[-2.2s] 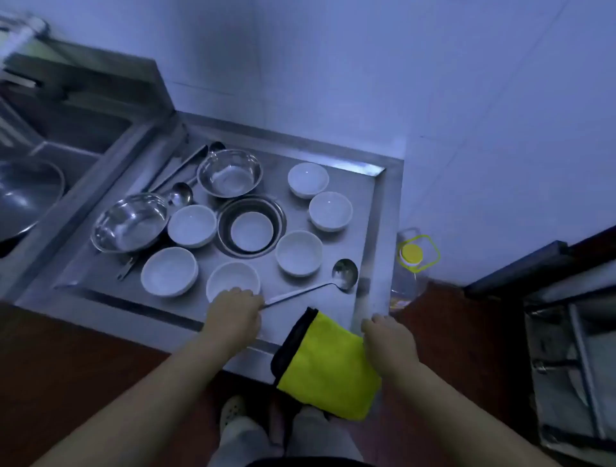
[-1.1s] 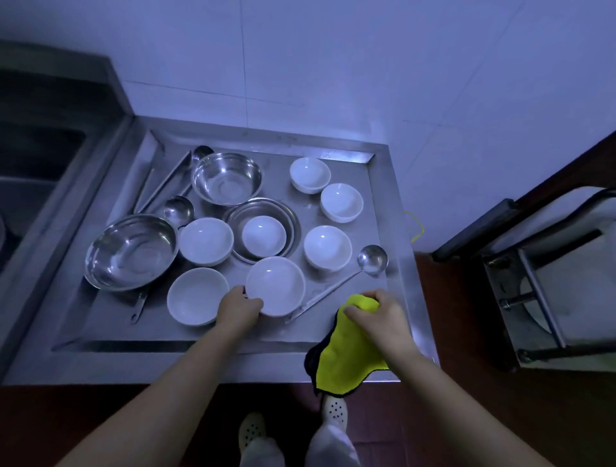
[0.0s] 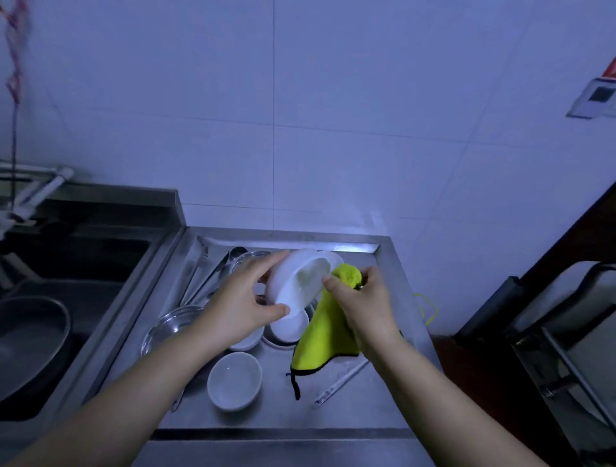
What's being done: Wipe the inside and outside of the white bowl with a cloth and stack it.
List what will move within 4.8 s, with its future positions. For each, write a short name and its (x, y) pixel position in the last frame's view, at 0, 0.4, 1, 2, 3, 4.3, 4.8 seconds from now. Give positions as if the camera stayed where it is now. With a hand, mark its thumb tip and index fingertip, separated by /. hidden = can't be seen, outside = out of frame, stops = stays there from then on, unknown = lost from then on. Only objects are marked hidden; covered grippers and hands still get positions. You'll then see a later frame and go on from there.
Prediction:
yellow cloth with black trim: (327, 327) (337, 273) (350, 236) (319, 294) (349, 257) (335, 256) (350, 240)
white ceramic bowl: (298, 280) (300, 260) (304, 273) (347, 237) (348, 239) (357, 200) (345, 212)
left hand: (288, 309)/(290, 250) (302, 295)/(300, 229) (293, 282)/(319, 226) (332, 283)/(333, 210) (335, 245)/(346, 199) (353, 236)/(347, 173) (335, 229)/(333, 175)
right hand: (323, 276)/(345, 277) (302, 290)/(286, 264) (329, 272)/(304, 250) (309, 303)/(331, 242) (349, 259)/(340, 259) (340, 253)/(336, 221) (352, 239)/(335, 233)

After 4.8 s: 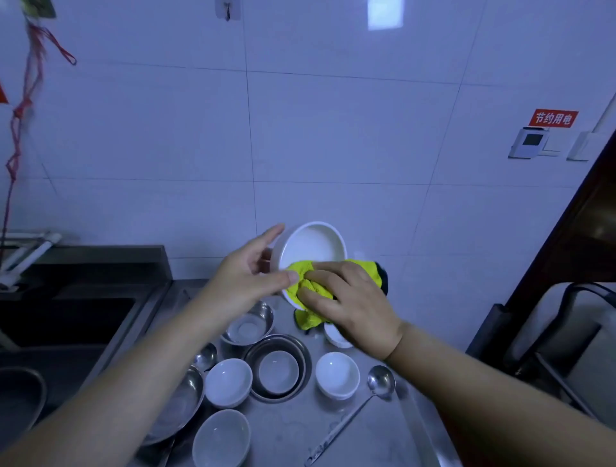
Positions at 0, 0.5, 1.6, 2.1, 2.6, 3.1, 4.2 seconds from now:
yellow cloth with black trim: (318, 286) (340, 271) (287, 329) (318, 306) (337, 293) (318, 328) (340, 315)
white ceramic bowl: (310, 262) (303, 270) (308, 276) (303, 275) (281, 289) (302, 307) (290, 280)
left hand: (298, 280)/(296, 231) (290, 290)/(291, 232) (296, 296)/(292, 248) (269, 288)/(284, 240) (264, 301)/(276, 300) (302, 312)/(314, 305) (275, 278)/(283, 269)
right hand: (318, 286)/(302, 281) (333, 280)/(315, 256) (289, 341)/(278, 295) (327, 299)/(309, 297) (349, 292)/(335, 265) (320, 283)/(306, 260) (346, 292)/(322, 266)

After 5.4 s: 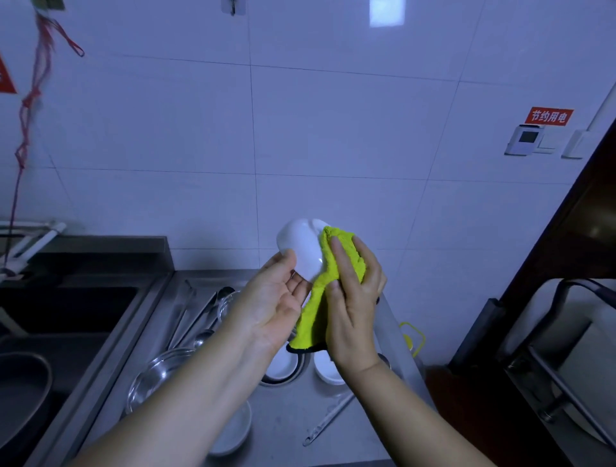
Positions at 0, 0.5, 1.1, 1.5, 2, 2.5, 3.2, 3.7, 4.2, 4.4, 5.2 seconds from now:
yellow cloth with black trim: (325, 287) (353, 293) (326, 343) (338, 335) (346, 340) (338, 359) (353, 336) (406, 361) (472, 427) (466, 428) (379, 337)
white ceramic bowl: (306, 250) (322, 308) (299, 301) (318, 321) (325, 321) (325, 323) (335, 314) (352, 335) (379, 407) (385, 413) (371, 410)
left hand: (296, 249)/(303, 243) (311, 307)/(320, 300) (276, 349)/(293, 348) (292, 326)/(277, 330) (294, 346)/(294, 334) (306, 353)/(306, 343) (294, 318)/(305, 327) (317, 361)/(327, 360) (358, 442)/(363, 442) (369, 443)/(368, 450) (374, 312)/(378, 313)
right hand: (338, 277)/(335, 234) (350, 267)/(324, 253) (321, 329)/(313, 318) (346, 322)/(335, 327) (352, 332)/(339, 336) (342, 359)/(334, 346) (355, 337)/(343, 335) (416, 349)/(402, 326) (488, 433)/(476, 393) (474, 431)/(465, 398) (377, 346)/(384, 308)

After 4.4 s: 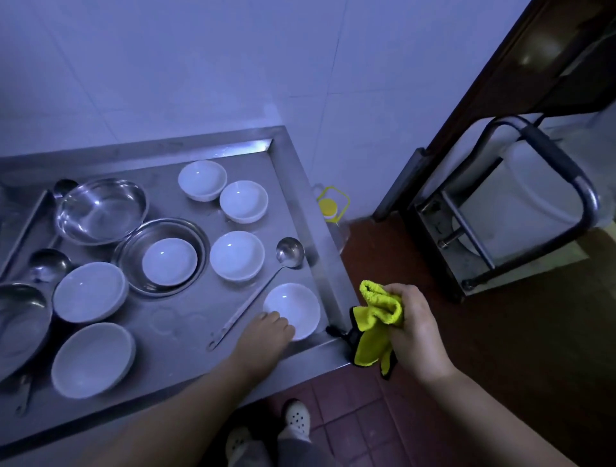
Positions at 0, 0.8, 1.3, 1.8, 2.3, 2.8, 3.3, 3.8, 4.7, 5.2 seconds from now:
yellow cloth with black trim: (375, 324) (251, 263) (232, 247) (230, 275) (148, 234) (18, 169) outside outside outside outside
white ceramic bowl: (292, 311) (268, 307) stops
white ceramic bowl: (237, 256) (237, 256) (237, 256) (236, 259) (144, 180) outside outside outside outside outside
left hand: (274, 345)/(273, 350) (238, 223)/(250, 219) (190, 254)/(193, 253) (202, 258)/(202, 258) (68, 187)/(74, 145) outside outside outside unknown
right hand: (384, 324)/(378, 293) (245, 280)/(261, 210) (245, 240)/(233, 232) (264, 272)/(246, 246) (179, 208)/(156, 182) (47, 108)/(41, 81) outside outside outside outside

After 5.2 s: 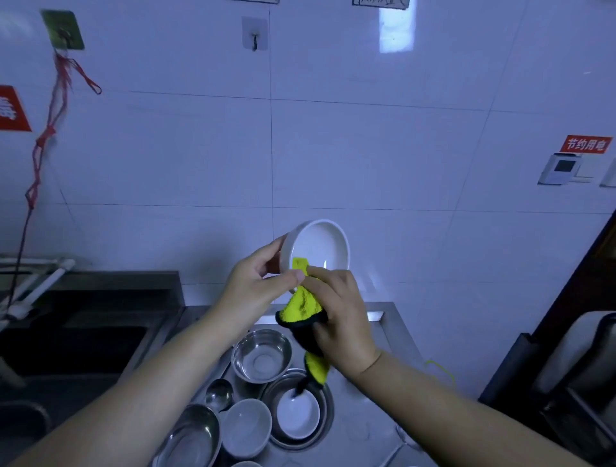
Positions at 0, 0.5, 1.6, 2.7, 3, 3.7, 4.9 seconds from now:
yellow cloth with black trim: (303, 313) (306, 300) (364, 271) (299, 344) (295, 329) (318, 314) (324, 300)
white ceramic bowl: (316, 254) (312, 253) (310, 292) (298, 282) (296, 291) (300, 283) (293, 276)
left hand: (306, 278)/(308, 238) (302, 278)/(302, 240) (292, 295)/(302, 253) (284, 294)/(286, 255) (283, 298)/(291, 260) (267, 292)/(264, 307) (280, 278)/(289, 271)
right hand: (319, 309)/(295, 273) (321, 295)/(297, 275) (328, 279)/(308, 264) (305, 332)/(270, 291) (302, 324)/(279, 308) (331, 304)/(304, 301) (322, 286)/(317, 260)

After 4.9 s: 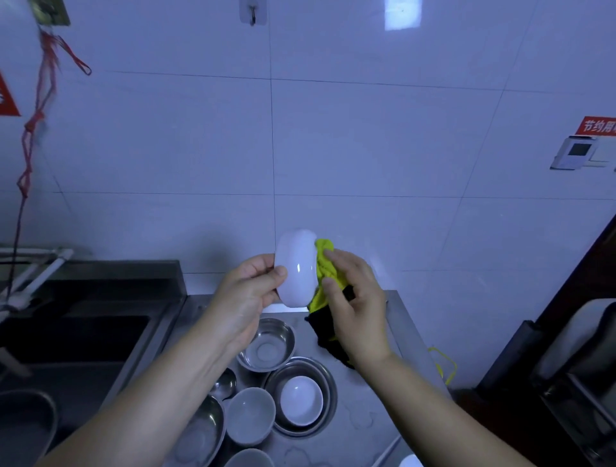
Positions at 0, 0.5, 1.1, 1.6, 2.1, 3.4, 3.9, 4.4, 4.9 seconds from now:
yellow cloth with black trim: (329, 294) (322, 316) (317, 282) (326, 263) (336, 296) (328, 336) (347, 345) (373, 332) (401, 351)
white ceramic bowl: (296, 269) (292, 269) (295, 243) (306, 242) (307, 277) (323, 271) (342, 289) (363, 308) (388, 326)
left hand: (283, 270)/(293, 264) (281, 269)/(290, 264) (292, 241)/(293, 240) (294, 246)/(290, 247) (299, 276)/(305, 262) (305, 296)/(304, 319) (328, 311)/(320, 324) (341, 317)/(331, 323) (357, 326)/(353, 340)
right hand: (327, 278)/(323, 252) (322, 282)/(305, 258) (318, 284)/(328, 245) (321, 273)/(317, 241) (347, 242)/(325, 230) (309, 309)/(327, 314) (332, 337)/(345, 329) (364, 335)/(370, 332) (406, 345)/(402, 350)

